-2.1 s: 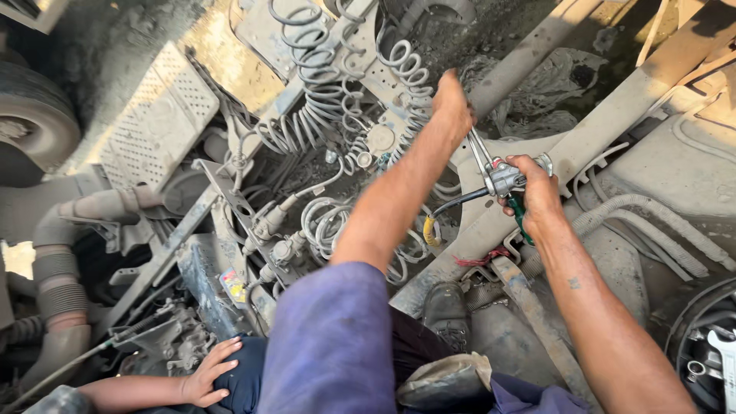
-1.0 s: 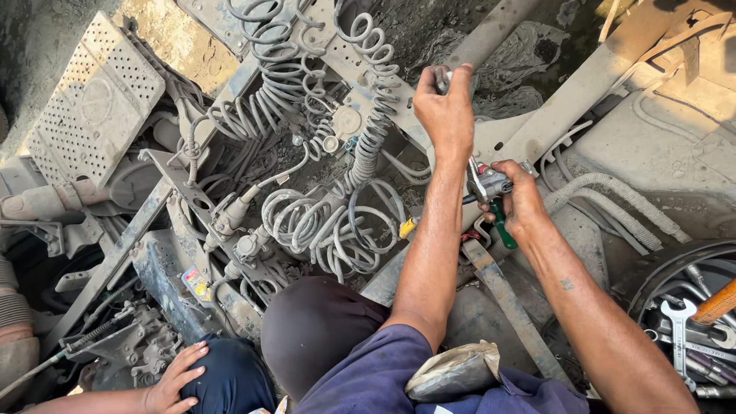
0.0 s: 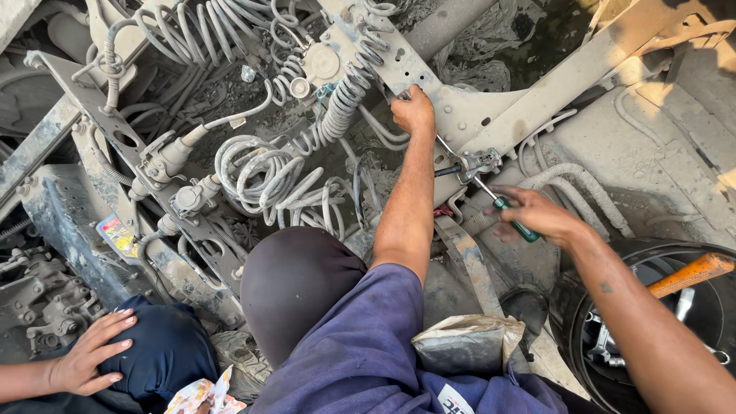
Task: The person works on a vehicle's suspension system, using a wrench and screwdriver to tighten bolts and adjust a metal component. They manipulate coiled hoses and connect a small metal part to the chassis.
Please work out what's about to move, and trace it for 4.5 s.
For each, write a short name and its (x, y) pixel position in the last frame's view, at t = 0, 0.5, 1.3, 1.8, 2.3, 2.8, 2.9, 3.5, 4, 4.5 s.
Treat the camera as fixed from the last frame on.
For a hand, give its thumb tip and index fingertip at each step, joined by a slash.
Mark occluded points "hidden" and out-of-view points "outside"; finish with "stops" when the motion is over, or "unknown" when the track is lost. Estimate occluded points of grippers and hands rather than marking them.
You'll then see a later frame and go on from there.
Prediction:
green-handled screwdriver: (498, 201) (506, 206) (504, 203) (501, 201) (500, 169) (495, 162) (498, 165) (494, 171) (485, 169) (481, 169)
steel wrench: (443, 145) (442, 153) (442, 153) (444, 145) (428, 144) (428, 143) (431, 143) (431, 140) (432, 145) (435, 147)
metal air hose coupling head: (480, 164) (480, 170) (480, 170) (480, 168) (471, 156) stops
left hand: (410, 74)/(404, 90) (404, 95)/(396, 113) (394, 90)/(395, 108) (417, 67)/(409, 79) (405, 86)/(399, 106) (402, 91)/(391, 112) (404, 90)/(396, 109) (404, 86)/(397, 104) (402, 85)/(393, 109) (402, 84)/(397, 101)
right hand: (500, 215)/(490, 187) (517, 219)/(512, 203) (511, 216)/(515, 201) (507, 211)/(510, 200) (515, 167)/(509, 162) (509, 155)/(513, 151) (511, 159)/(515, 154) (508, 161)/(511, 155) (505, 158)/(488, 153) (507, 158)/(492, 164)

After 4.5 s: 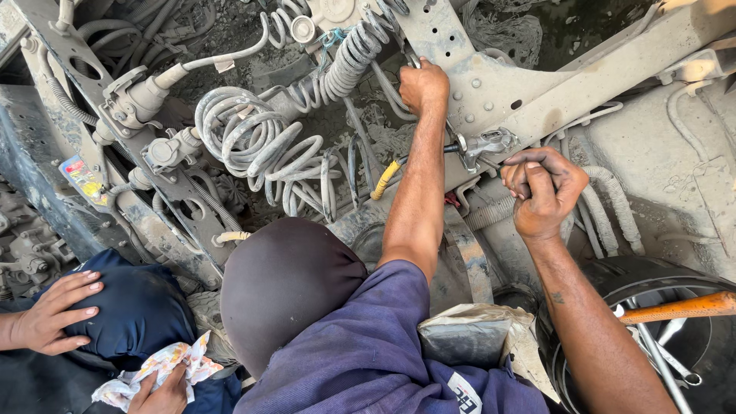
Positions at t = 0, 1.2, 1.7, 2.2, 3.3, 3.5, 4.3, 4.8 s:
green-handled screwdriver: (499, 168) (506, 165) (508, 165) (543, 163) (622, 177) (646, 192) (580, 217) (557, 141)
steel wrench: (449, 127) (456, 101) (445, 118) (442, 117) (479, 130) (511, 115) hidden hidden
metal air hose coupling head: (485, 146) (489, 138) (487, 136) (480, 141) (500, 162) (512, 182) (498, 195) (493, 140)
coiled air hose with yellow sleeve: (262, 146) (262, 146) (262, 146) (262, 146) (262, 146) (262, 146) (294, 167) (330, 194)
left hand: (423, 44)/(413, 64) (453, 28)/(419, 30) (416, 61)/(411, 76) (424, 66)/(399, 82) (492, 94)/(484, 86) (514, 128)/(504, 140) (435, 207)/(436, 190) (442, 182)/(436, 172)
right hand: (532, 161)/(512, 165) (536, 152)/(522, 152) (532, 152)/(524, 149) (603, 126)/(587, 132) (507, 192)/(512, 152) (512, 210)/(529, 181) (492, 183)/(507, 211) (534, 154)/(526, 95)

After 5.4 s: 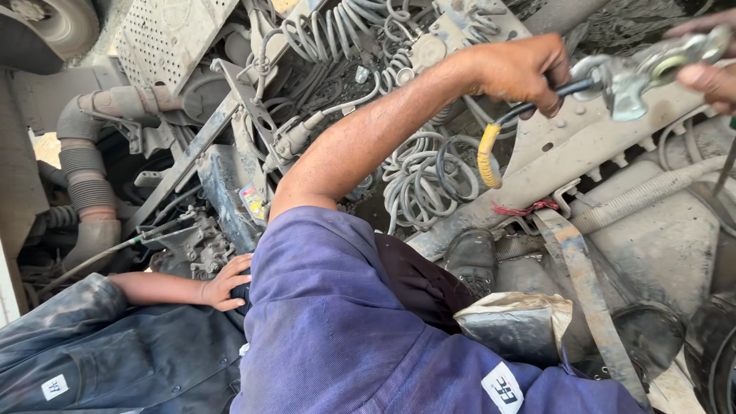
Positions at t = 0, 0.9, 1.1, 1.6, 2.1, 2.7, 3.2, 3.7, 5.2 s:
green-handled screwdriver: (728, 161) outside outside outside outside outside outside hidden hidden
steel wrench: hidden hidden hidden (559, 144) outside outside outside outside hidden
metal air hose coupling head: (644, 75) (576, 122) (578, 168) (579, 186) (589, 193) (589, 193) (589, 193) (589, 193) hidden
coiled air hose with yellow sleeve: (425, 178) (436, 188) (426, 185) (435, 185) (477, 188) (477, 188) (477, 188) (477, 188) (425, 170)
left hand: (551, 114)/(552, 106) (523, 157)/(522, 151) (530, 183)/(525, 178) (548, 176)/(540, 165) outside outside outside (563, 153)/(546, 150) (405, 160)/(398, 128)
right hand: (604, 78)/(618, 35) outside outside outside outside outside outside outside (559, 197)/(567, 177)

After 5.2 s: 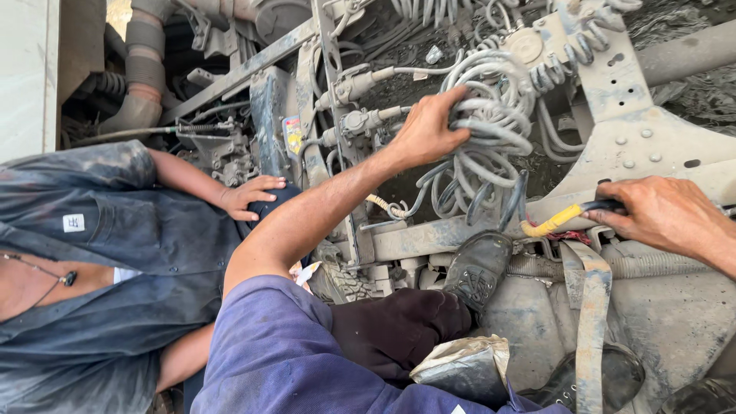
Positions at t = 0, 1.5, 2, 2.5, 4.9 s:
metal air hose coupling head: hidden outside outside (731, 74) hidden
coiled air hose with yellow sleeve: (489, 132) (536, 161) (555, 147) (536, 128) (592, 101)
left hand: (463, 127)/(468, 95) (535, 214)/(531, 155) (540, 123)/(537, 131) (564, 67)/(564, 84) unknown
right hand: (594, 217)/(609, 202) (721, 192)/(708, 205) (724, 148)/(662, 155) (580, 170)/(599, 98) outside

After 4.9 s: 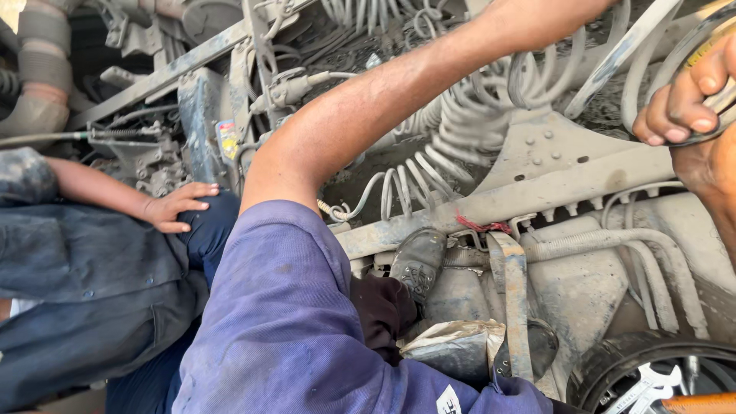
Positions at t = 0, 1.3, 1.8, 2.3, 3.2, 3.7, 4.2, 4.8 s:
metal air hose coupling head: hidden (596, 229) (633, 265) outside outside outside outside outside
coiled air hose with yellow sleeve: (495, 103) (439, 186) (467, 169) (478, 165) (499, 161) (484, 173) (480, 190) (472, 184)
right hand: (727, 56)/(708, 100) (510, 234)/(528, 218) (596, 267)/(629, 244) (723, 231)/(685, 233) outside (697, 246)/(720, 228) outside (721, 288)/outside

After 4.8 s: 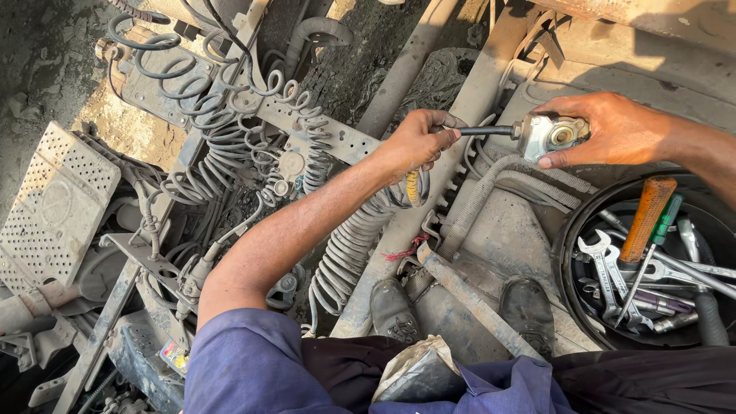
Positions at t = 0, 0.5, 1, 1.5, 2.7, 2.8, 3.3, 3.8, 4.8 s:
green-handled screwdriver: (651, 251) (651, 251) (651, 251) (651, 251) (696, 272) (718, 262) (700, 196) (643, 203) (636, 241)
metal air hose coupling head: (552, 136) (561, 138) (548, 112) (578, 145) (544, 226) (545, 224) stops
coiled air hose with yellow sleeve: (357, 236) (354, 254) (364, 242) (385, 229) (385, 224) (384, 223) (401, 206) (407, 204) (411, 201)
left hand: (460, 135)/(460, 138) (525, 159)/(525, 124) (515, 132)/(509, 96) (539, 154)/(542, 134) (529, 230)/(520, 217) (531, 226)/(522, 214) (513, 221)/(525, 202) (511, 224)/(524, 204) (501, 216)/(518, 200)
right hand: (544, 167)/(541, 119) (544, 123)/(557, 144) (579, 95)/(568, 87) (666, 143)/(670, 137) (683, 299)/(706, 294) (704, 289)/(716, 282) (667, 201)/(674, 197) (595, 213)/(596, 207) (591, 241)/(590, 224)

